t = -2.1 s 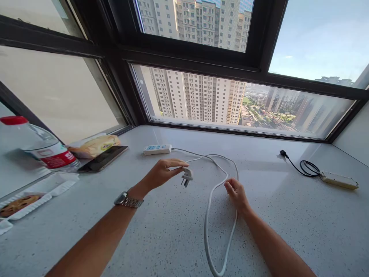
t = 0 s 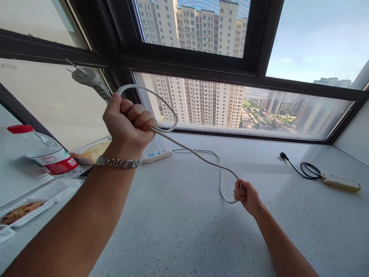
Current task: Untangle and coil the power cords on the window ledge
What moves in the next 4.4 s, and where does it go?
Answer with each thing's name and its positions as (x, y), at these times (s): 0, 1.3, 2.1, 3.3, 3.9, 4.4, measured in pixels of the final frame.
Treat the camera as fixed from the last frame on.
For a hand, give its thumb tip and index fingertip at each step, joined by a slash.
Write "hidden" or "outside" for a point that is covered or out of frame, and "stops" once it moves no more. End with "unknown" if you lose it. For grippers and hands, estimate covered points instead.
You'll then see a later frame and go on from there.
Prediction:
white power strip with grey cord: (157, 155) (160, 156) (198, 164) (194, 162) (194, 162) (224, 162)
left hand: (117, 97)/(124, 115) (185, 149)/(179, 160) (205, 174)/(200, 189) (218, 189)/(208, 197) (172, 164)/(169, 179) (146, 162)/(146, 177)
right hand: (239, 180)/(238, 190) (221, 196)/(235, 201) (257, 198)/(233, 173) (234, 185)/(235, 193) (228, 198)/(233, 199) (242, 179)/(251, 192)

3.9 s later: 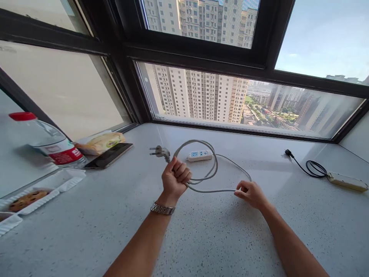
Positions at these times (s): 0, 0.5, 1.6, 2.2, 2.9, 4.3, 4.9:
white power strip with grey cord: (199, 155) (230, 157) (252, 177) (253, 186) (261, 196) (265, 196) (254, 173)
left hand: (178, 156)/(175, 172) (152, 154)/(151, 169) (181, 153)/(178, 169) (223, 218)/(213, 217) (219, 183)/(210, 198) (229, 214)/(230, 180) (239, 207)/(228, 174)
right hand: (232, 193)/(237, 195) (247, 175)/(256, 188) (225, 189)/(229, 195) (232, 187)/(225, 177) (230, 182)/(237, 189) (255, 187)/(265, 177) (255, 185)/(261, 164)

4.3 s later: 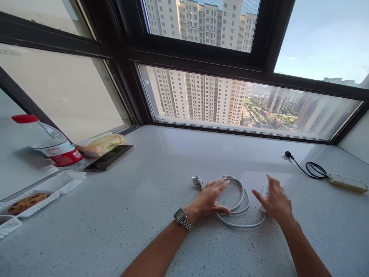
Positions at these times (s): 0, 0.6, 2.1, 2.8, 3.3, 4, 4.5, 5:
white power strip with grey cord: (266, 196) (254, 174) (236, 186) (234, 189) (238, 189) (245, 173) (251, 167) (276, 144)
left hand: (230, 215)/(231, 181) (240, 208)/(228, 175) (229, 191)/(227, 176) (223, 191)/(230, 178) (226, 215)/(235, 188) (210, 172)/(210, 175) (204, 171)/(203, 174) (209, 172)/(207, 174)
right hand: (255, 188)/(265, 178) (256, 185)/(261, 165) (236, 195)/(237, 180) (234, 199)/(233, 184) (215, 244)/(217, 221) (240, 195)/(237, 183) (244, 184)/(237, 184) (299, 170)/(303, 169)

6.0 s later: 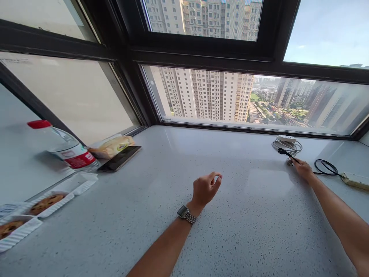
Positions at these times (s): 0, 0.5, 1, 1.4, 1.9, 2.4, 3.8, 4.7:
white power strip with grey cord: (287, 141) (284, 151) (256, 160) (275, 158) (326, 168) (325, 167) (326, 167) (332, 168)
yellowed power strip with black cord: (356, 182) (341, 183) (308, 194) (305, 193) (311, 193) (316, 194) outside hidden
left hand: (221, 176)/(219, 177) (234, 185)/(229, 176) (238, 204)/(239, 189) (226, 194)/(235, 192) (223, 191)/(225, 191) (214, 183)/(216, 184) (209, 182)/(208, 183) (278, 164)/(261, 166)
right hand: (293, 160)/(290, 158) (257, 174)/(252, 174) (245, 169)/(241, 163) (274, 162)/(278, 160) (264, 178)/(264, 180) (277, 194)/(275, 187) (266, 169)/(275, 177) (290, 159)/(292, 166)

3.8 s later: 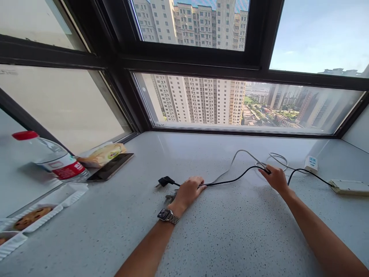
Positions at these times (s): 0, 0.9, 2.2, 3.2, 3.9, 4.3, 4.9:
white power strip with grey cord: (311, 164) (317, 165) (315, 164) (300, 165) stops
yellowed power strip with black cord: (350, 188) (338, 186) (289, 179) (281, 178) stops
left hand: (204, 185)/(203, 186) (268, 163)/(252, 166) (242, 133)/(239, 138) (216, 149)/(219, 152) (215, 159)/(217, 158) (217, 156)/(217, 160) (228, 171)/(224, 182)
right hand: (259, 169)/(268, 176) (280, 159)/(282, 165) (299, 217)/(315, 227) (321, 205)/(327, 208) (337, 215)/(337, 215) (358, 221)/(348, 218) (323, 158)/(321, 154)

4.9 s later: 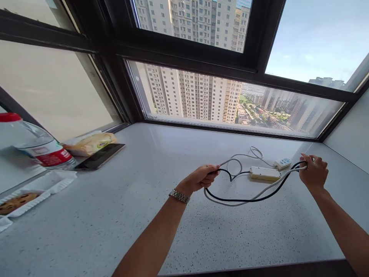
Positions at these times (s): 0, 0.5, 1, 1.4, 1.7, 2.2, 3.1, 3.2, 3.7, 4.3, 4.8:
white power strip with grey cord: (283, 164) (281, 164) (280, 163) (281, 163) (283, 163) (283, 163) (284, 162) (283, 163) (263, 169) (221, 162) (220, 166)
yellowed power strip with black cord: (265, 175) (268, 176) (267, 176) (263, 176) (265, 177) (261, 181) (250, 180) (250, 181) (240, 183) (223, 200) (223, 198)
left hand: (220, 166)/(216, 176) (215, 172)/(216, 176) (217, 188)/(220, 170) (218, 172)/(221, 164) (218, 169)/(221, 163) (231, 179)/(231, 166) (173, 162)/(169, 166) (174, 161)/(170, 165) (192, 161)/(185, 161) (222, 166)/(214, 165) (224, 181)/(215, 161)
right hand: (303, 158)/(302, 155) (235, 150)/(232, 155) (219, 160)/(219, 159) (219, 163)/(217, 163) (226, 169)/(217, 182) (243, 162)/(229, 167) (271, 165)/(275, 160) (271, 166)/(274, 162) (245, 176)/(251, 168) (218, 178)/(213, 173) (228, 177)/(227, 169)

